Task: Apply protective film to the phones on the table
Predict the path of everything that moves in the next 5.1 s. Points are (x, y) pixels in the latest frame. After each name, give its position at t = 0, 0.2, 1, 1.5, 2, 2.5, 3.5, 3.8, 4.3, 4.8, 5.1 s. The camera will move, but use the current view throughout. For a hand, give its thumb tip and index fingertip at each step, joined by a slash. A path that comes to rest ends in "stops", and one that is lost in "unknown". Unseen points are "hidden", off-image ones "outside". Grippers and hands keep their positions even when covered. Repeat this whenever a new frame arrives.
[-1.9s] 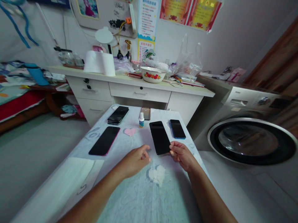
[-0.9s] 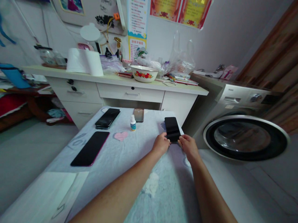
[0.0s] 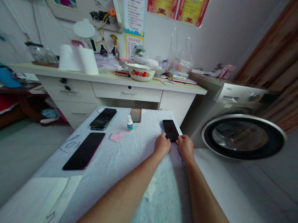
black smartphone with pink edge: (85, 151) (85, 151) (85, 151) (85, 151) (87, 150) (114, 156) (121, 177) stops
small white spray bottle: (130, 125) (130, 125) (130, 125) (130, 125) (130, 125) (130, 125) (130, 123) (130, 122) (140, 145) (142, 152) (142, 151)
small clear bottle cap: (129, 118) (129, 118) (129, 118) (129, 118) (129, 118) (129, 118) (129, 118) (131, 117) (146, 141) (147, 149) (148, 147)
small orange cloth: hidden hidden hidden (164, 145) (139, 156) (142, 155) (146, 148) (146, 150) (150, 154) hidden hidden
left hand: (168, 140)/(167, 135) (169, 140)/(167, 135) (168, 140)/(167, 134) (124, 144)/(125, 136) (98, 151)/(89, 140) (122, 157)/(117, 143) (135, 125)/(129, 119) (132, 124)/(132, 120) (143, 146)/(145, 146) (145, 153)/(147, 152) (144, 152)/(147, 152)
right hand: (180, 137)/(178, 138) (180, 137)/(177, 138) (181, 137)/(180, 138) (165, 143)/(166, 143) (139, 154)/(141, 156) (143, 153)/(145, 153) (147, 147)/(146, 150) (147, 148)/(147, 153) (148, 146)/(148, 139) (149, 145)/(148, 147) (151, 144)/(149, 145)

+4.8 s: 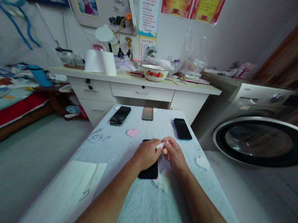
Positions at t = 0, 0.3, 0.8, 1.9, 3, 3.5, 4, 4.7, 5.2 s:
small white spray bottle: (158, 147) (158, 146) (153, 138) (154, 140) stops
small clear bottle cap: (162, 144) (164, 143) (171, 141) hidden hidden hidden hidden hidden hidden
left hand: (161, 148)/(163, 148) (161, 147)/(162, 147) (156, 139)/(159, 137) (153, 146)/(159, 132) (153, 147)/(159, 135) stops

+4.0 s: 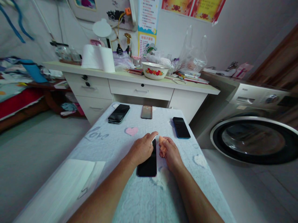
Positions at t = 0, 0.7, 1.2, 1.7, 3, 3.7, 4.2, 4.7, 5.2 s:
small white spray bottle: (153, 139) (153, 139) (153, 139) (153, 140) (149, 135) (156, 142) (155, 143) (155, 143) (142, 128)
small clear bottle cap: hidden hidden hidden hidden hidden (163, 137) (160, 139) (159, 139) (143, 122)
small orange cloth: (162, 145) (161, 145) (161, 144) (161, 145) hidden (168, 147) (162, 147) stops
left hand: (150, 145)/(157, 134) (150, 144)/(157, 133) (150, 145)/(158, 134) (150, 145)/(158, 135) (151, 138)/(153, 127) (157, 147)/(160, 135) (157, 147)/(160, 135) (156, 147)/(159, 134) (143, 133)/(142, 121)
right hand: (163, 141)/(162, 140) (162, 142)/(162, 140) (162, 142)/(162, 140) (162, 142)/(161, 140) (168, 140)/(169, 136) (168, 137)/(166, 135) (162, 140)/(160, 138) (161, 140)/(159, 137) (162, 142)/(162, 141)

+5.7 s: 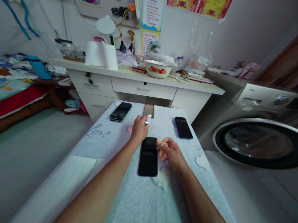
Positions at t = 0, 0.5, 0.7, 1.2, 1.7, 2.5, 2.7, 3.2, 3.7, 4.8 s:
small orange cloth: (160, 145) (162, 145) (158, 144) (152, 146) (152, 146) (153, 148) (157, 142) (153, 143) (147, 150) (148, 137)
left hand: (147, 125)/(149, 119) (150, 120)/(151, 116) (150, 122)/(149, 114) (144, 144)/(145, 133) (150, 175)/(146, 139) (145, 177)/(145, 138) (144, 177)/(145, 138) (144, 176)/(145, 138) stops
right hand: (161, 143)/(164, 144) (160, 146)/(163, 145) (158, 148)/(158, 146) (155, 149)/(150, 146) (155, 150)/(149, 149) (155, 152)/(150, 150) (159, 144)/(154, 143) (156, 146)/(151, 145) (151, 154)/(146, 153) (149, 137)/(148, 140)

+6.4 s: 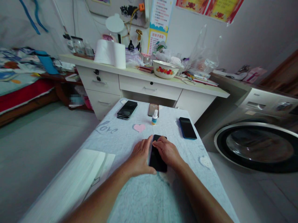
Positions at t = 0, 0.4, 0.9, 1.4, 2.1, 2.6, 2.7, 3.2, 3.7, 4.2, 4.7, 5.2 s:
small orange cloth: (155, 144) (152, 157) (157, 146) (165, 142) (165, 158) (165, 141) (165, 138) (160, 135) (155, 136) (154, 153) (160, 148) (157, 152)
left hand: (154, 172)/(153, 136) (154, 173)/(153, 136) (154, 173)/(153, 136) (152, 173)/(154, 145) stops
right hand: (156, 145)/(153, 147) (156, 159)/(152, 164) (160, 147)/(156, 148) (166, 143)/(163, 142) (167, 159)/(163, 159) (167, 141)/(164, 141) (167, 139)/(164, 138) (162, 135)/(159, 136) (156, 136)/(154, 138) (158, 154)/(152, 156) (165, 150)/(159, 149) (161, 153)/(155, 153)

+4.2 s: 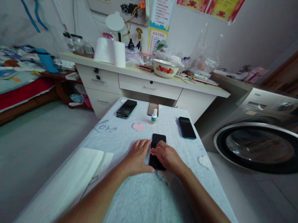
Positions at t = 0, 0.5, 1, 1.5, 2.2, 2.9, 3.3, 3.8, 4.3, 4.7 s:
small orange cloth: (153, 152) (159, 147) (155, 152) (161, 138) (155, 135) (151, 156) (151, 165) (162, 167) (156, 156) (160, 150)
left hand: (152, 171)/(154, 142) (153, 171)/(154, 144) (152, 170)/(154, 144) (152, 170)/(153, 144) (152, 170)/(152, 140) (150, 174)/(153, 141) (150, 176)/(153, 143) (151, 174)/(154, 144) (151, 172)/(154, 144) (151, 171)/(153, 144)
right hand: (156, 153)/(151, 155) (163, 149)/(157, 148) (160, 152)/(153, 152) (164, 138)/(160, 138) (155, 135)/(153, 136) (154, 158)/(150, 162) (154, 168)/(151, 173) (163, 168)/(159, 173) (159, 156)/(154, 157) (162, 151)/(158, 150)

